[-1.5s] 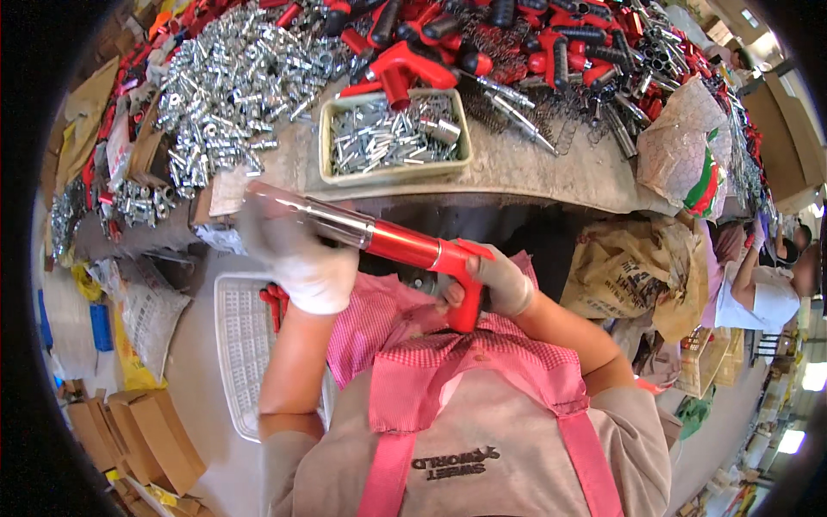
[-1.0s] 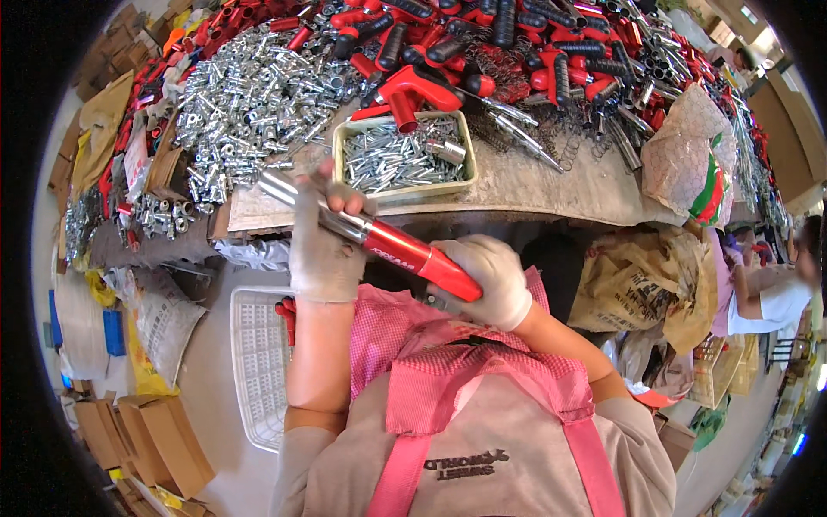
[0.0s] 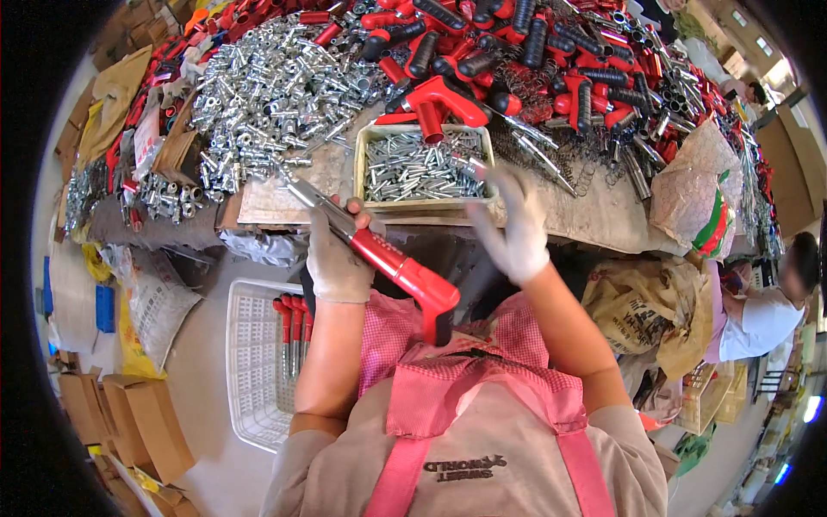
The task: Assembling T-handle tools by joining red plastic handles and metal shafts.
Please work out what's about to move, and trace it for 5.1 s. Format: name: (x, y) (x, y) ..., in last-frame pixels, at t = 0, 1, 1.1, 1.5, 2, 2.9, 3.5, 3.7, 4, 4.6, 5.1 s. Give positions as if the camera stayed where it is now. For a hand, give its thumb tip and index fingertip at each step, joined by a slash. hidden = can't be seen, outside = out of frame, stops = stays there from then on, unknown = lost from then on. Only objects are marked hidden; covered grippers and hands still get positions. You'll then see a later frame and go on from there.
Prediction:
red-handled tool with chrome barrel: (381, 255) (409, 283) (412, 285) (418, 297) (422, 304) (421, 310) (425, 318) (425, 315) (437, 319) (447, 298) (434, 310)
short chrome nozzle cap: (474, 169) (501, 245) (506, 247) (525, 258) (516, 278) (519, 271) (523, 291) (521, 286) (528, 291) (492, 242) (346, 267)
left hand: (315, 205)/(338, 199) (449, 278)/(460, 263) (458, 282)/(469, 265) (466, 299)/(480, 282) (470, 308)/(483, 291) (472, 310)/(477, 287) (476, 322)/(480, 300) (478, 319)/(481, 295) (473, 321)/(478, 303) (452, 291)/(457, 273) (335, 223)/(339, 223)
right hand: (469, 213)/(473, 176) (514, 256)/(490, 238) (523, 266)/(498, 247) (527, 293)/(513, 279) (534, 304)/(506, 281) (530, 296)/(513, 263) (537, 299)/(524, 240) (535, 292)/(524, 236) (528, 303)/(516, 253) (490, 287)/(496, 231) (480, 363)/(481, 315)

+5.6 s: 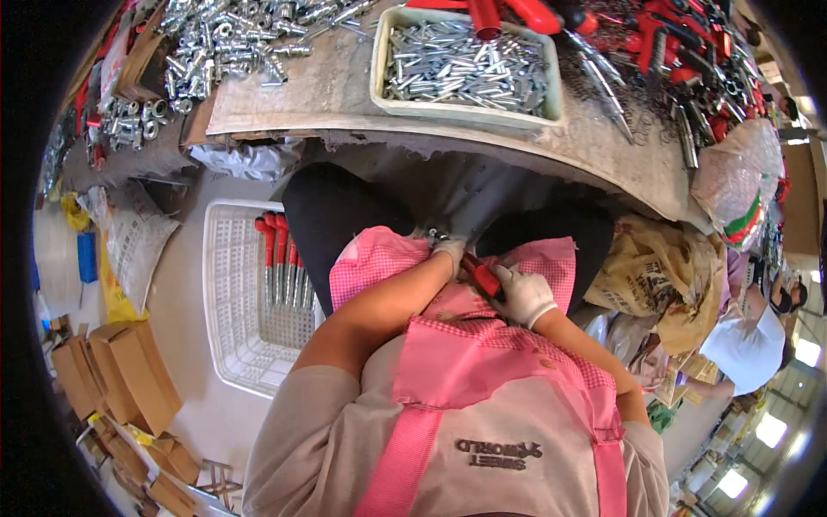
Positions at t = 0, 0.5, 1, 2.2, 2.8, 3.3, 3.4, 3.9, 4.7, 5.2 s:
red-handled tool with chrome barrel: (473, 268) (488, 266) (485, 247) (265, 177) (281, 249) (294, 250) (281, 246) stops
short chrome nozzle cap: (437, 235) (458, 240) hidden hidden hidden hidden hidden hidden hidden hidden
slim stepped metal shaft: (606, 97) (606, 97) (606, 97) (606, 97) (606, 97) (606, 97) (606, 97) (606, 97) (671, 139) (623, 134)
left hand: (469, 254)/(468, 251) (484, 247)/(483, 258) (498, 223)/(491, 229) (293, 183)/(284, 172) (286, 237)/(279, 231) (307, 223)/(292, 221) (291, 203)/(271, 203) (373, 181)/(378, 163) (607, 68)/(610, 63) outside
right hand: (494, 300)/(500, 269) (503, 282)/(508, 257) (482, 266)/(489, 251) (452, 199)/(451, 131) (445, 139)/(429, 119) (423, 157)/(404, 132) (416, 148)/(399, 126) (615, 132)/(628, 119) (666, 168)/(670, 159) (623, 160)/(622, 155)

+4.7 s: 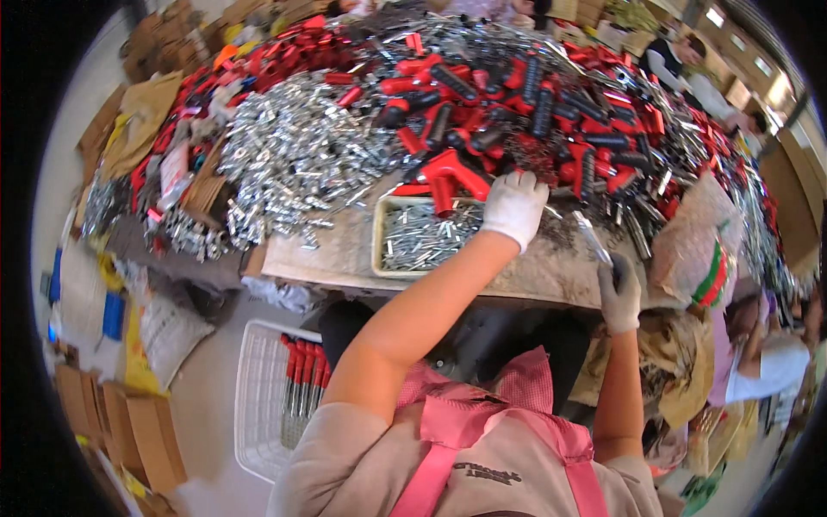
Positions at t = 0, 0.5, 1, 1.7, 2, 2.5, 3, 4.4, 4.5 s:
slim stepped metal shaft: (594, 243) (557, 253) (499, 286) (493, 321) (496, 317) (481, 329) (437, 317) (448, 316) (448, 316)
small silver metal fitting: hidden hidden (407, 247) (471, 302) (507, 278) (502, 305) (450, 293) (463, 295) (465, 295)
left hand: (531, 203)/(534, 196) (392, 154)/(381, 140) (398, 220)/(400, 208) (473, 300)/(487, 303) (491, 308)/(507, 298) (478, 317)/(489, 310) (435, 320)/(438, 313) (443, 321)/(448, 310) (444, 322)/(449, 310)
right hand: (599, 267)/(603, 258) (564, 273)/(565, 269) (517, 306)/(523, 288) (507, 349)/(517, 342) (588, 251)/(607, 237) (579, 290)/(569, 274) (493, 227)/(490, 213) (594, 142)/(599, 128) (604, 136)/(609, 124)

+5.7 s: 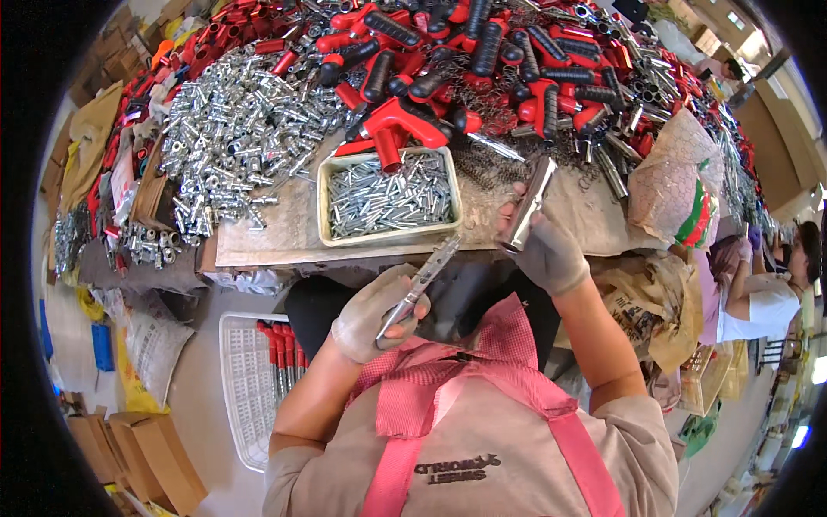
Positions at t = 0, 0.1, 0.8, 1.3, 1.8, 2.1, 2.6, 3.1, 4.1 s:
slim stepped metal shaft: (416, 292) (418, 300) (414, 343) (412, 357) (384, 329) (384, 323) (384, 324) (403, 314) (405, 326)
slotted chrome tube: (529, 203) (529, 212) (452, 317) (451, 328) (406, 283) (403, 277) (400, 277) (417, 275) (421, 285)
small steel pin: hidden hidden hidden hidden hidden hidden (440, 186) (423, 290) (420, 301)
left hand: (403, 274)/(424, 277) (404, 282)/(424, 284) (420, 323)/(439, 318) (425, 330)/(449, 331) (379, 301)/(403, 304) (374, 297)/(399, 292) (373, 297)/(398, 294) (401, 305)/(411, 279) (398, 312)/(414, 290)
right hand: (542, 213)/(522, 195) (528, 224)/(520, 194) (468, 273)/(459, 286) (457, 297)/(447, 306) (454, 207)/(449, 197) (452, 197)/(449, 189) (454, 193)/(441, 185) (435, 288)/(433, 279) (436, 303)/(432, 295)

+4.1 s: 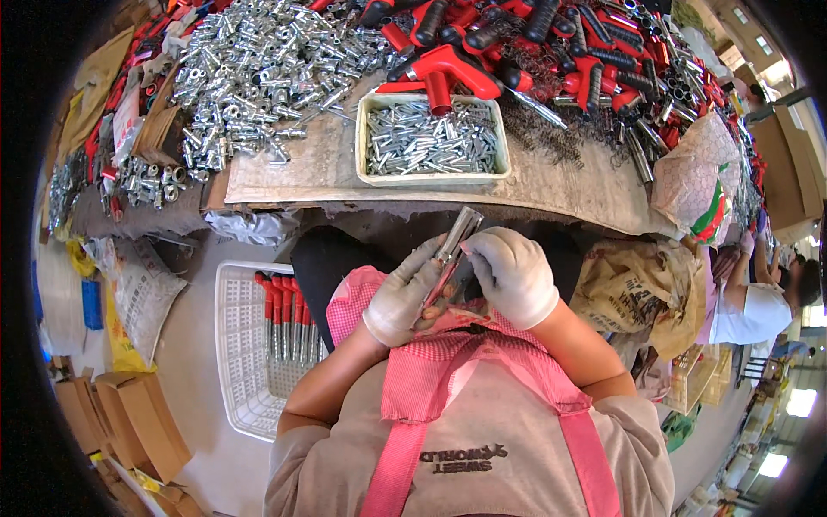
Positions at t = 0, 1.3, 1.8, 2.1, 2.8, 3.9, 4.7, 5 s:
slim stepped metal shaft: (437, 278) (447, 297) (452, 302) (453, 305) (516, 251) (525, 209) (522, 218) (523, 218)
slotted chrome tube: (457, 235) (474, 257) (479, 264) (479, 267) (536, 216) (537, 177) stops
second slotted chrome tube: hidden hidden hidden hidden hidden (604, 157) (580, 158) (616, 163)
small steel pin: (459, 251) (459, 283) (465, 290) (467, 292) hidden hidden hidden hidden
left hand: (433, 261)/(447, 242) (444, 274)/(477, 287) (453, 288)/(471, 265) (453, 292)/(469, 262) (520, 222)/(528, 233) (530, 181)/(530, 174) (529, 187)/(527, 181) (528, 188)/(528, 183)
right hand: (474, 255)/(474, 245) (475, 260)/(454, 257) (479, 271)/(464, 261) (481, 271)/(474, 251) (563, 197)/(566, 177) (590, 174)/(598, 144) (575, 174)/(573, 142) (575, 173)/(572, 152)

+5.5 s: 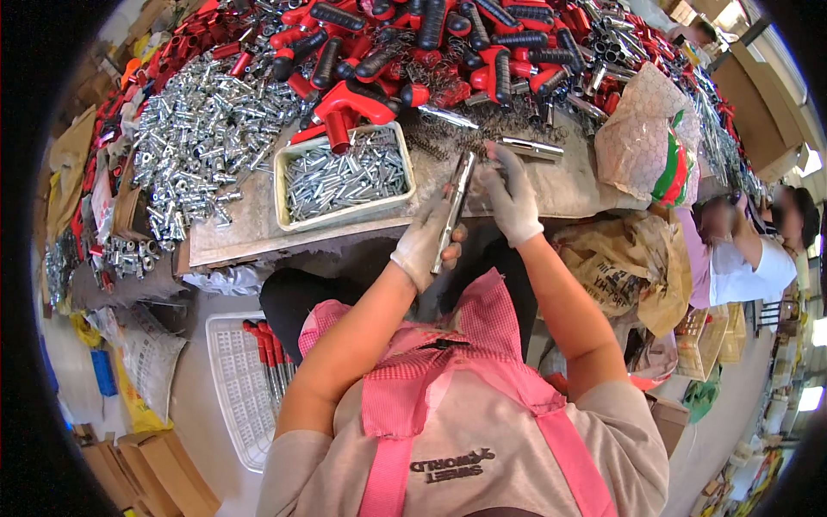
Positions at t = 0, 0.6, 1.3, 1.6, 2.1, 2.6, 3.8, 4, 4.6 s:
slim stepped metal shaft: (446, 237) (430, 267) (461, 172) (378, 270) (357, 249) (392, 269) (379, 274) (388, 278) (391, 291)
slotted chrome tube: (461, 185) (444, 208) (467, 143) (363, 214) (364, 226) (414, 252) (400, 249) (411, 262) (409, 276)
red cylindrical sleeve: (336, 131) (336, 131) (336, 131) (337, 128) (410, 144) (453, 224) (465, 213) (458, 244) (438, 254)
left hand: (448, 202)/(458, 197) (436, 222)/(446, 210) (463, 157)/(469, 149) (351, 216)/(380, 224) (366, 255)/(363, 242) (407, 283)/(404, 249) (404, 280)/(397, 250) (408, 295)/(402, 251) (413, 304)/(398, 242)
right hand: (484, 177)/(485, 153) (451, 209)/(446, 171) (502, 141)/(501, 113) (343, 145)/(346, 113) (429, 134)/(420, 130) (461, 219)/(453, 207) (468, 226)/(462, 188) (462, 264)/(449, 237) (431, 272)/(424, 252)

